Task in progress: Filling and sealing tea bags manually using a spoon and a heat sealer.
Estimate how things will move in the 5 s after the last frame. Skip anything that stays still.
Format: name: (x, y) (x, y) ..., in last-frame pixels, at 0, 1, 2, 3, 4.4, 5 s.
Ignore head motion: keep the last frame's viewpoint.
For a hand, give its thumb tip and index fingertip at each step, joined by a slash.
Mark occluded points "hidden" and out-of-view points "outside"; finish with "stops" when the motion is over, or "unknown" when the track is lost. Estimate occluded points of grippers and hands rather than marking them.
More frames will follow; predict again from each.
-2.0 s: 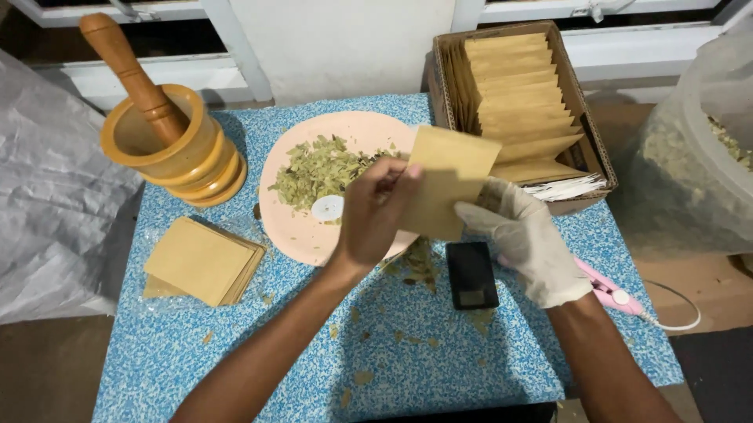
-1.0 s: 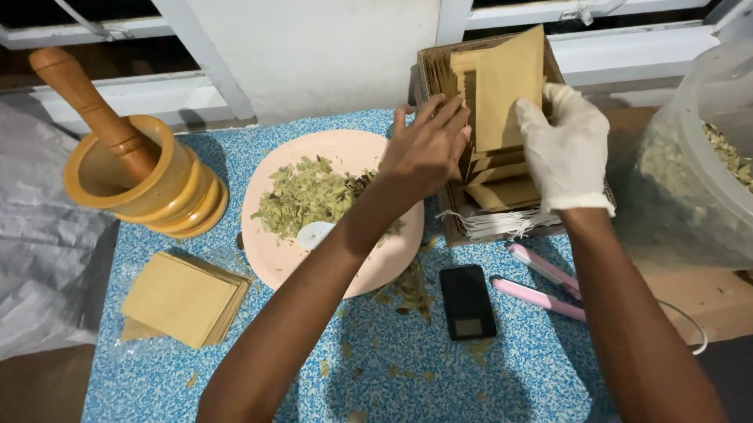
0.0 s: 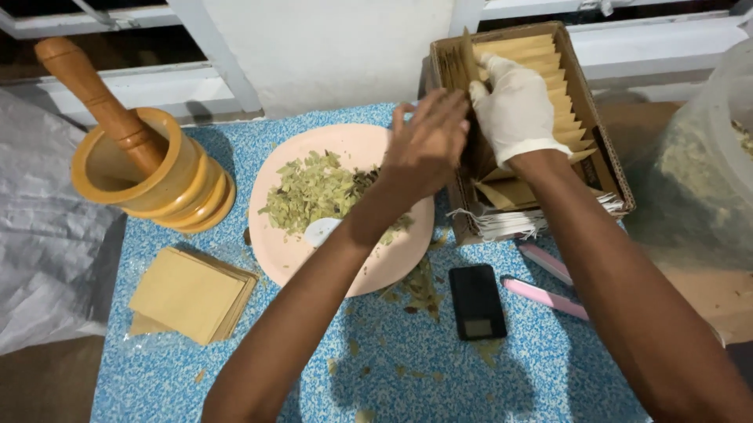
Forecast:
left hand: (465, 128)/(464, 103) (477, 91)/(476, 60) (485, 142)/(485, 128) (509, 179)/(505, 177) (511, 201)/(488, 215) (492, 198)/(490, 221)
right hand: (478, 85)/(478, 57) (475, 99)/(468, 82) (518, 163)/(512, 165) (542, 196)/(529, 173) (528, 198)/(531, 199) (532, 190)/(518, 181)

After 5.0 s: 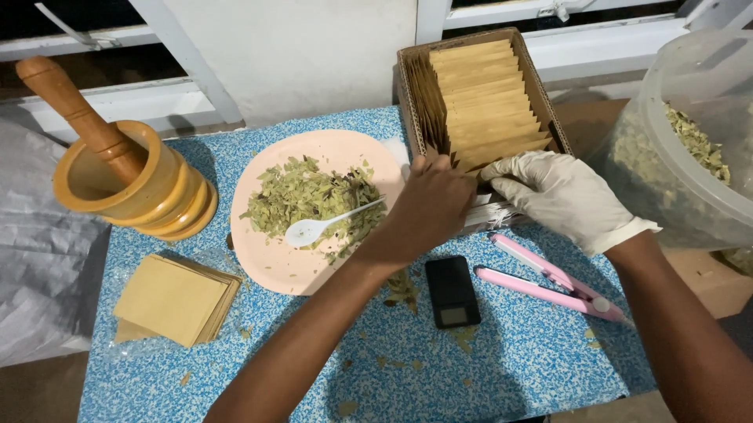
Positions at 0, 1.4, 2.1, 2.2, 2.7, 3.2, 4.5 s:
white tea bag with string: hidden (403, 212) (370, 271) (370, 272) (371, 270) (376, 252) (374, 262)
left hand: (460, 192)/(460, 213) (393, 193)/(402, 198) (357, 245)/(359, 249) (358, 248)/(360, 252) (361, 251)/(359, 247) (369, 256)/(362, 255) (359, 259)/(354, 254)
right hand: (494, 181)/(482, 174) (412, 224)/(400, 204) (356, 304)/(359, 288) (363, 304)/(362, 287) (351, 298)/(354, 283) (372, 277)/(373, 257) (349, 286)/(351, 265)

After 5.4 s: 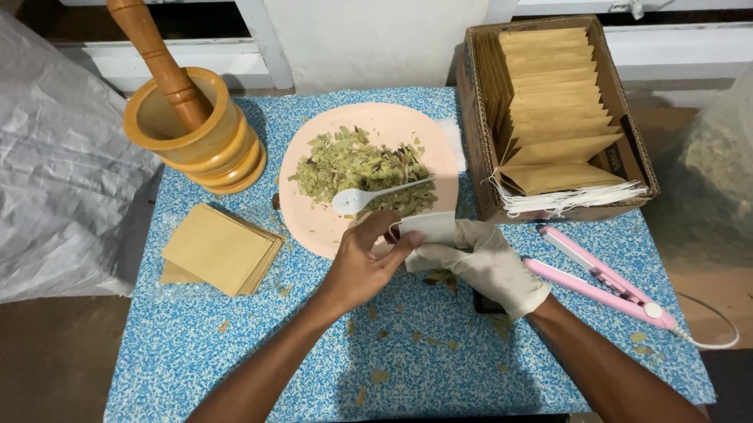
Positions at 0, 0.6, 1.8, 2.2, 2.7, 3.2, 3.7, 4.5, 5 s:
left hand: (419, 234)/(410, 223) (415, 235)/(414, 233) (416, 232)/(418, 231) (412, 226)/(417, 224) (417, 240)/(426, 239) (402, 234)/(412, 225) (429, 254)/(425, 210) (427, 252)/(423, 233) (427, 247)/(423, 238)
right hand: (409, 256)/(405, 238) (423, 232)/(423, 222) (412, 243)/(416, 227) (426, 238)/(429, 223) (436, 225)/(440, 210) (428, 220)/(433, 213) (418, 234)/(423, 226) (427, 231)/(431, 223) (426, 230)/(431, 220)

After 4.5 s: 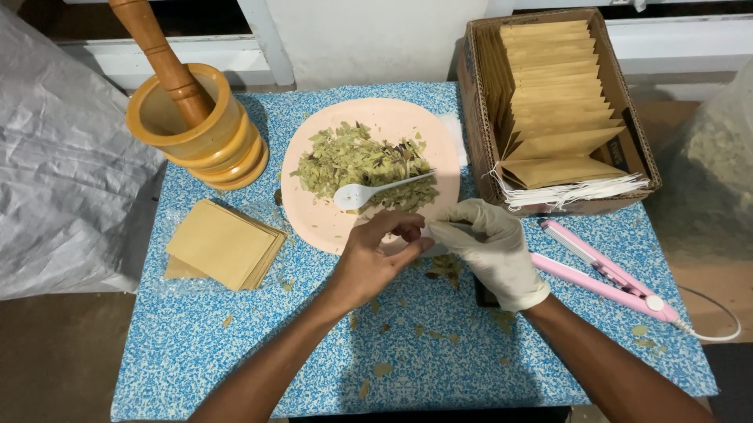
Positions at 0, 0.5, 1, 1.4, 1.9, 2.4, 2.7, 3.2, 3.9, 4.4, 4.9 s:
pink handheld heat sealer: (604, 276) (604, 276) (604, 276) (604, 276) (604, 276) (582, 266) (583, 274) (540, 261) (481, 237) (483, 248) (483, 247)
right hand: (428, 225)/(431, 217) (427, 224)/(431, 214) (428, 228)/(433, 214) (429, 226)/(436, 210) (430, 236)/(439, 209) (541, 288)/(580, 218) (547, 287)/(561, 234) (497, 285)/(501, 217) (436, 256)/(432, 199) (445, 272)/(440, 227) (432, 266)/(439, 231)

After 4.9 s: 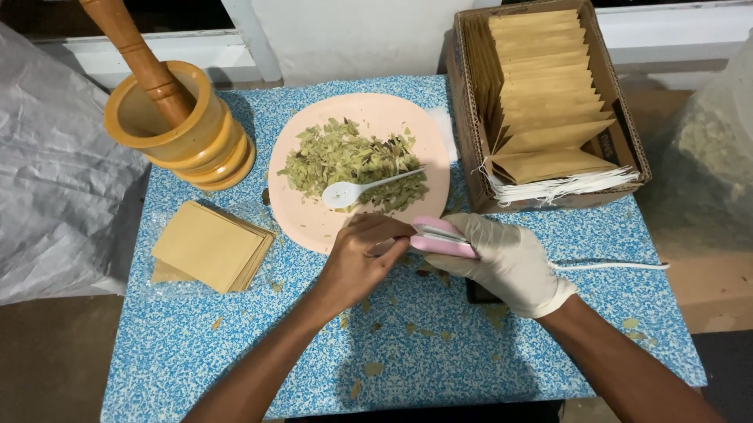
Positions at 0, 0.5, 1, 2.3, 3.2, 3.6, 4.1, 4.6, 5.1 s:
white tea bag with string: (435, 237) (436, 240) (435, 241) (423, 255) stops
right hand: (422, 263)/(429, 228) (417, 254)/(425, 228) (423, 258)/(432, 232) (428, 251)/(443, 240) (424, 252)/(442, 238) (427, 252)/(445, 235) (432, 252)/(448, 238) stops

